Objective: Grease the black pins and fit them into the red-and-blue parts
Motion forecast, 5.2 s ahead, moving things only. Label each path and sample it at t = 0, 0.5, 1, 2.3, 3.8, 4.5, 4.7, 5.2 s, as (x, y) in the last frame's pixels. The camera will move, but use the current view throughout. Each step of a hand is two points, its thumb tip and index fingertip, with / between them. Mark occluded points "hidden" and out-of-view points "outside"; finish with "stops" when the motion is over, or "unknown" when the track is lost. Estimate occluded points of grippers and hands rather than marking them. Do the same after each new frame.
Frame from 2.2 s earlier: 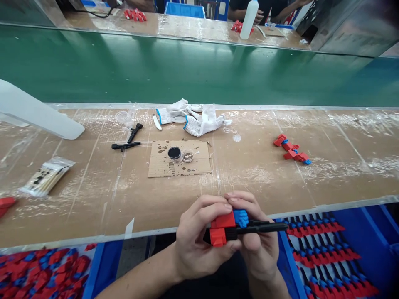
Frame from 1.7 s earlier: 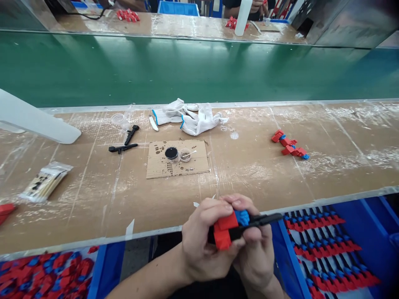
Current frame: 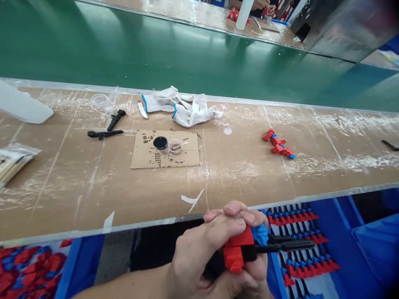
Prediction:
red-and-blue part with black pin fitted: (248, 245) (244, 238) (231, 206) (217, 199) outside hidden hidden hidden
black plastic pin: (104, 134) (104, 134) (104, 134) (104, 134) (104, 134) (104, 134) (104, 134) (75, 122)
red-and-blue plastic part: (277, 149) (277, 149) (277, 149) (277, 149) (277, 149) (285, 148) (270, 146) (203, 138)
left hand: (266, 290)/(249, 224) (260, 286)/(244, 222) (231, 232)/(227, 194) (227, 212)/(218, 192) (226, 200)/(225, 195) (71, 167)/(62, 163) (54, 158)/(57, 156) (44, 120)/(69, 121)
right hand: (261, 280)/(246, 225) (254, 270)/(244, 221) (231, 215)/(228, 194) (218, 209)/(216, 198) outside (274, 153)/(273, 147) unknown

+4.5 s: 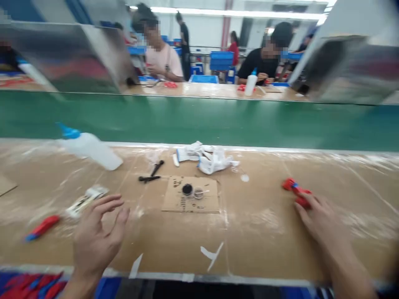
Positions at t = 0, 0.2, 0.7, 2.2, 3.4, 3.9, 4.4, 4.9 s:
black plastic pin: (149, 179) (149, 179) (137, 173) (163, 180) (183, 197) (185, 199) stops
red-and-blue plastic part: (303, 201) (297, 203) (282, 210) stops
cotton swab: (202, 193) (202, 193) (202, 193) (203, 185) (197, 188) (194, 191) stops
left hand: (130, 207)/(125, 204) (119, 198)/(120, 196) (125, 174)/(134, 172) (167, 181)/(166, 175) (184, 198)/(187, 197) stops

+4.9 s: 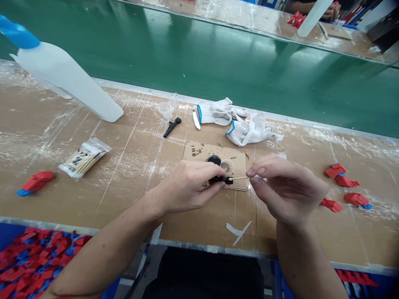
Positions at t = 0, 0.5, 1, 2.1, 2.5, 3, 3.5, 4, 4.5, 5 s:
black plastic pin: (217, 179) (217, 179) (217, 181) (215, 179) (193, 157) (210, 185) (239, 206) (247, 217) (253, 217) (254, 220)
red-and-blue plastic part: (329, 204) (329, 204) (329, 204) (329, 204) (329, 204) (329, 204) (280, 238) (265, 234) (270, 243) (267, 242)
cotton swab: (243, 178) (243, 179) (242, 180) (242, 178) (230, 166) (232, 170) stops
left hand: (221, 182)/(226, 179) (221, 182)/(226, 180) (221, 182)/(226, 180) (219, 180)/(223, 179) (203, 160)/(204, 158) (215, 188)/(220, 186) (242, 211)/(249, 208) (249, 231)/(251, 227) (264, 261)/(252, 233) (267, 262)/(250, 239)
right hand: (249, 178)/(257, 173) (248, 181)/(254, 176) (248, 181)/(253, 179) (254, 177)/(260, 175) (236, 169)/(232, 168) (337, 204)/(342, 197) (288, 232)/(281, 227) (266, 219)/(270, 221) (281, 227)/(262, 209) (289, 224)/(266, 217)

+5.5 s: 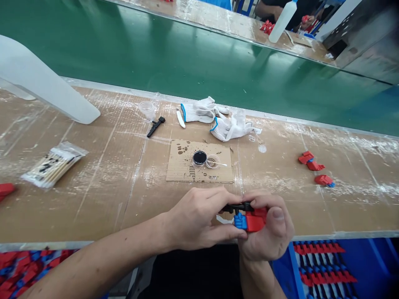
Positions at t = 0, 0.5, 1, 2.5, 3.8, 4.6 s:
black plastic pin: (233, 208) (237, 216) (238, 216) (223, 217) (269, 267) (255, 248)
red-and-blue plastic part: (252, 220) (252, 228) (249, 227) (238, 238) (290, 294) (278, 275)
left hand: (250, 242)/(243, 207) (249, 241)/(242, 220) (249, 242)/(242, 220) (243, 270)/(249, 225) outside/(291, 274) outside/(284, 257)
right hand: (277, 208)/(251, 211) (278, 212)/(255, 226) (267, 204)/(252, 224) (217, 242)/(237, 234) unknown

